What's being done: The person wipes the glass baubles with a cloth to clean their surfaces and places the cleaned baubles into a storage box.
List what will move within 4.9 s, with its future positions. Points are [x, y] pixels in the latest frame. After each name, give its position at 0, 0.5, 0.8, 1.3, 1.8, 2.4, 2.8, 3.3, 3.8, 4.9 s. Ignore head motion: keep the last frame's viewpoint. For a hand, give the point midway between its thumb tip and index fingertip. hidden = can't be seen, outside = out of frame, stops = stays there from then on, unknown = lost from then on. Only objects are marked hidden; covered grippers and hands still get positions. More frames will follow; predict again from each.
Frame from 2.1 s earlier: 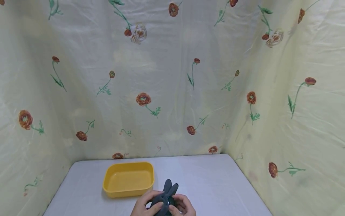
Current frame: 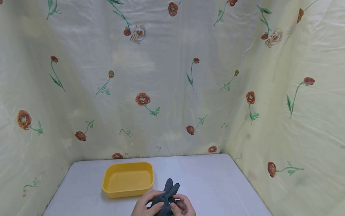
dark gray cloth: [163, 200] [163, 201] [162, 200] [161, 200] [160, 200] [158, 200] [156, 200] [153, 200] [148, 200] [137, 200]
teal glass bauble: [171, 206] [171, 205] [170, 204] [169, 203] [168, 203] [166, 204] [165, 204] [162, 204] [159, 205] [158, 198]
left hand: [172, 189] [172, 189] [171, 189] [171, 189] [170, 188] [167, 188] [165, 189] [162, 189] [157, 188] [144, 187]
right hand: [178, 191] [178, 192] [176, 192] [176, 190] [174, 191] [172, 193] [170, 194] [168, 194] [166, 193] [165, 186]

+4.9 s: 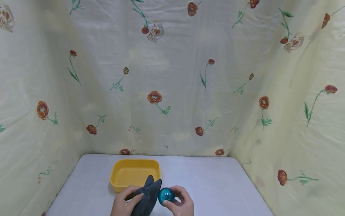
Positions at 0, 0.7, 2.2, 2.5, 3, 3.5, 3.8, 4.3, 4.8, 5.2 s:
dark gray cloth: [146, 197] [140, 198] [133, 198] [131, 198] [129, 200] [126, 200] [127, 201] [129, 204] [134, 205] [136, 206]
teal glass bauble: [166, 197] [166, 193] [163, 182] [161, 179] [160, 178] [157, 177] [156, 177] stops
left hand: [153, 185] [148, 186] [141, 188] [139, 188] [138, 188] [136, 189] [136, 191] [138, 193] [141, 196] [143, 198]
right hand: [173, 186] [174, 182] [169, 172] [167, 170] [165, 169] [162, 169] [161, 169] stops

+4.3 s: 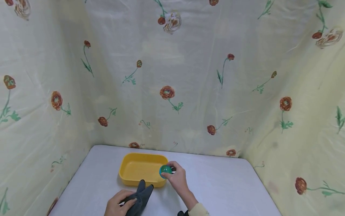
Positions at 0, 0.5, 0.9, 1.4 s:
dark gray cloth: [138, 200] [142, 201] [145, 203] [148, 204]
left hand: [147, 190] [150, 193] [152, 195] [155, 199]

